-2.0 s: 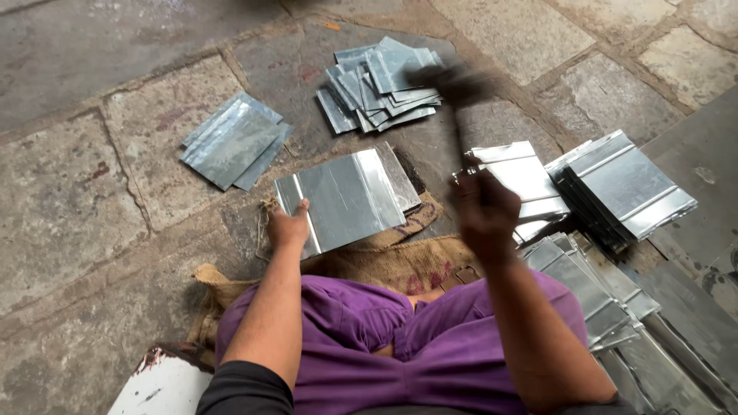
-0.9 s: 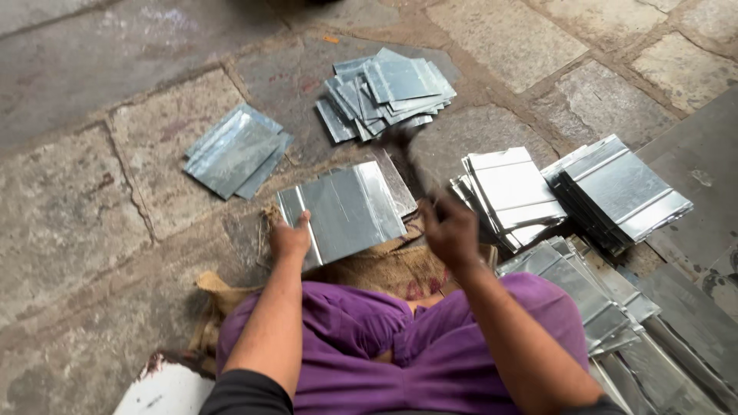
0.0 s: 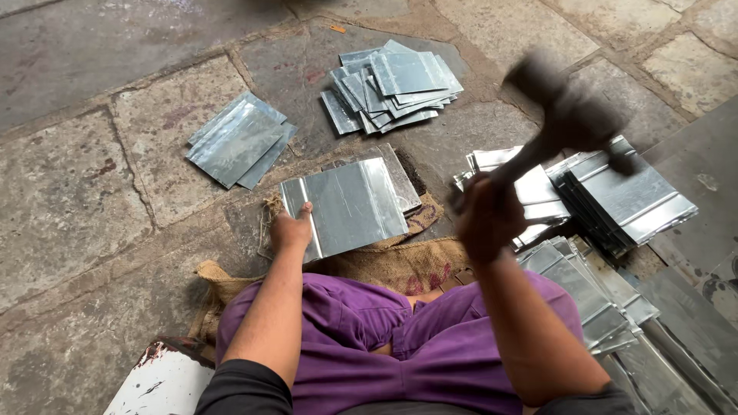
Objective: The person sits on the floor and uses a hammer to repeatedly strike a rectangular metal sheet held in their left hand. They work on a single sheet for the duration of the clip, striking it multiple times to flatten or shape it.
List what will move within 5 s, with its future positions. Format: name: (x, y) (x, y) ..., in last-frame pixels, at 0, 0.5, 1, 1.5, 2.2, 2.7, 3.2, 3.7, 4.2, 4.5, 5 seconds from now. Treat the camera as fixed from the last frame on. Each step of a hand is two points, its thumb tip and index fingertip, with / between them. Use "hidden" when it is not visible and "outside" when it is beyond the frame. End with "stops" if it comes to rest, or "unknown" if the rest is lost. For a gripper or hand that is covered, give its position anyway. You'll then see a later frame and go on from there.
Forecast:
ball-peen hammer: (536, 150) (493, 111) (432, 143) (404, 155) (443, 148) (409, 145) (421, 143) (408, 154) (435, 151) (402, 189) (405, 194)
ridged rectangular metal sheet: (345, 209) (343, 207) (343, 210) (343, 209) (344, 215) (342, 216) (339, 212) (341, 209) (347, 206) (344, 201) (334, 195)
left hand: (309, 203)/(294, 218) (309, 204)/(293, 216) (310, 206)/(294, 216) (310, 207)/(291, 215) (308, 211)/(290, 218) (307, 212)/(288, 218) (303, 209)/(291, 215) (304, 206)/(291, 212) (308, 202)/(296, 209) (300, 199)/(290, 208) (290, 194)/(287, 203)
right hand: (471, 193)/(466, 182) (462, 182)/(459, 173) (436, 191)/(435, 183) (416, 195)/(416, 190) (427, 188)/(427, 183) (409, 189)/(409, 178) (424, 187)/(425, 176) (415, 197)/(413, 195) (436, 198)/(433, 195) (411, 216)/(411, 215) (418, 224)/(419, 221)

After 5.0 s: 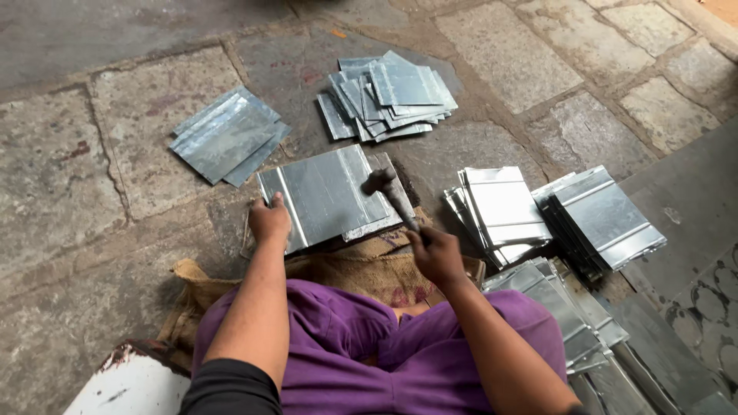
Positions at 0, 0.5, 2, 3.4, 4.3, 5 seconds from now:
ball-peen hammer: (399, 204) (406, 211) (422, 200) (418, 220) (410, 238) (418, 192)
right hand: (409, 235)/(410, 233) (420, 242)/(422, 237) (424, 225)/(426, 220) (424, 246)/(427, 243) (422, 260)/(425, 260) (422, 223)/(420, 224)

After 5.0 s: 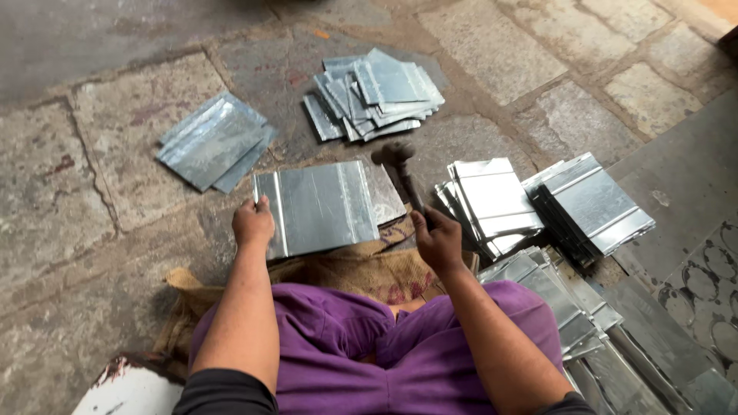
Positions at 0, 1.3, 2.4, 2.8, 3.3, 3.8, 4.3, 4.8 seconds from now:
ball-peen hammer: (407, 184) (416, 189) (439, 172) (467, 183) (452, 183) (417, 174) (422, 192) (451, 194)
ridged rectangular metal sheet: (316, 209) (326, 209) (312, 168) (328, 198) stops
left hand: (263, 196)/(264, 213) (273, 194)/(270, 205) (271, 190)/(273, 189) (258, 210)/(249, 197) (291, 204)/(275, 215) (294, 205)/(277, 216) (290, 205)/(276, 216) (282, 203)/(275, 220)
right hand: (413, 216)/(412, 216) (420, 212)/(417, 214) (439, 200)/(430, 206) (457, 195)/(459, 186) (440, 203)/(447, 189) (412, 198)/(418, 185) (419, 208)/(424, 199) (444, 199)/(441, 195)

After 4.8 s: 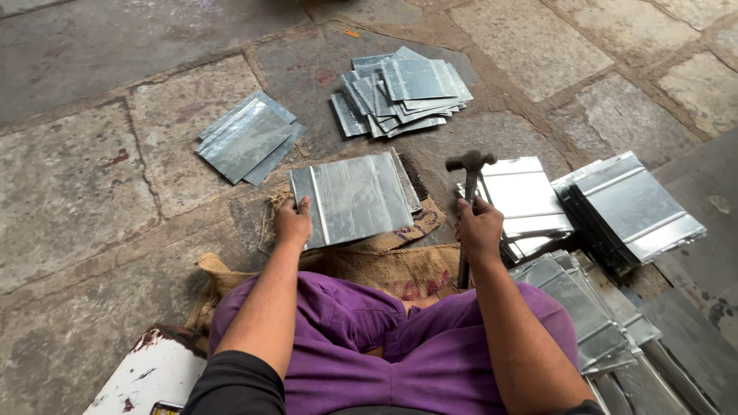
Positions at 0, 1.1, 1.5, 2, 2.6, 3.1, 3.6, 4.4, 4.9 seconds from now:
ball-peen hammer: (469, 194) (458, 182) (464, 184) (463, 185) (472, 182) (457, 183) (417, 196) (422, 190) (405, 209)
ridged rectangular metal sheet: (352, 199) (357, 196) (361, 198) (377, 198) (336, 185) (348, 194) (342, 198) (331, 192) (332, 190)
left hand: (308, 199)/(302, 215) (317, 215)/(308, 238) (319, 205)/(307, 211) (323, 196)/(334, 196) (390, 181)/(377, 148) (346, 188)/(335, 173) (313, 198)/(291, 201) (299, 182)/(272, 183) (301, 179)/(276, 188)
right hand: (462, 198)/(460, 195) (453, 190)/(457, 185) (460, 190)/(460, 185) (457, 189)/(462, 183) (463, 189)/(467, 184) (448, 191)/(451, 186) (420, 209)/(429, 196) (423, 209)/(428, 202) (416, 214)/(416, 206)

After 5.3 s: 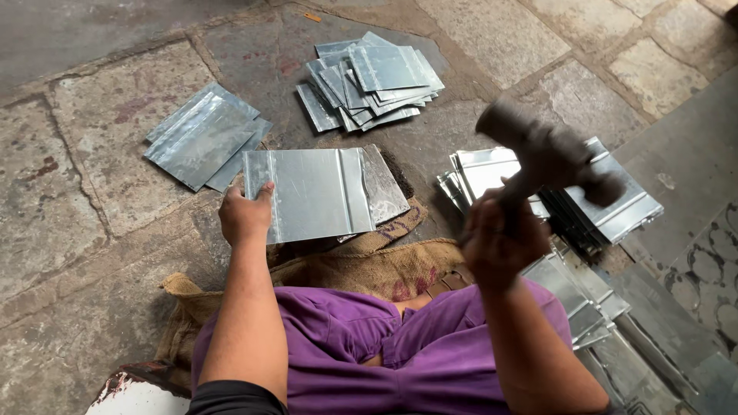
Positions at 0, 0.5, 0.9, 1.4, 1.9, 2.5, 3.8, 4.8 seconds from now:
ball-peen hammer: (525, 182) (425, 199) (479, 171) (397, 203) (603, 215) (642, 168) (475, 153) (439, 169)
left hand: (272, 181)/(244, 189) (272, 184)/(248, 200) (273, 187)/(247, 191) (272, 184)/(244, 190) (273, 187)/(246, 194) (274, 186)/(251, 198) (283, 192)/(251, 204) (274, 191)/(248, 206)
right hand: (476, 208)/(477, 192) (418, 221)/(416, 216) (473, 200)/(468, 205) (408, 212)/(409, 213) (522, 211)/(526, 189) (557, 181)/(572, 147) (458, 186)/(452, 170) (436, 205)/(433, 194)

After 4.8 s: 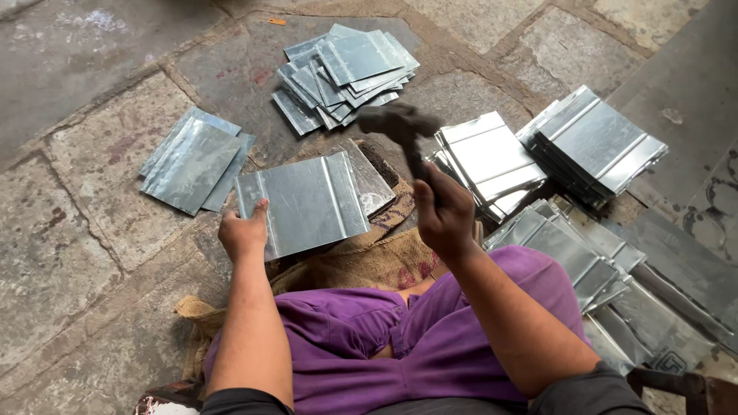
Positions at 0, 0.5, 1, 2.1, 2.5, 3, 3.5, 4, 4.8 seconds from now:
ball-peen hammer: (413, 153) (382, 197) (419, 194) (421, 157) (379, 194) (388, 191) (380, 182) (371, 188) (402, 183)
ridged rectangular metal sheet: (302, 205) (299, 206) (293, 199) (280, 194) (280, 191) (285, 196) (286, 198) (288, 199) (292, 200)
left hand: (268, 203)/(247, 223) (262, 206)/(245, 226) (246, 202)/(253, 203) (254, 204)/(224, 222) (254, 202)/(217, 217) (257, 203)/(219, 216) (259, 204)/(221, 220) (260, 205)/(224, 220) (265, 209)/(228, 223)
right hand: (416, 191)/(413, 179) (396, 212)/(396, 208) (412, 193)/(411, 201) (418, 192)/(419, 184) (388, 213)/(387, 201) (395, 212)/(397, 204) (386, 202)/(385, 186) (384, 205)/(383, 186) (391, 200)/(395, 185)

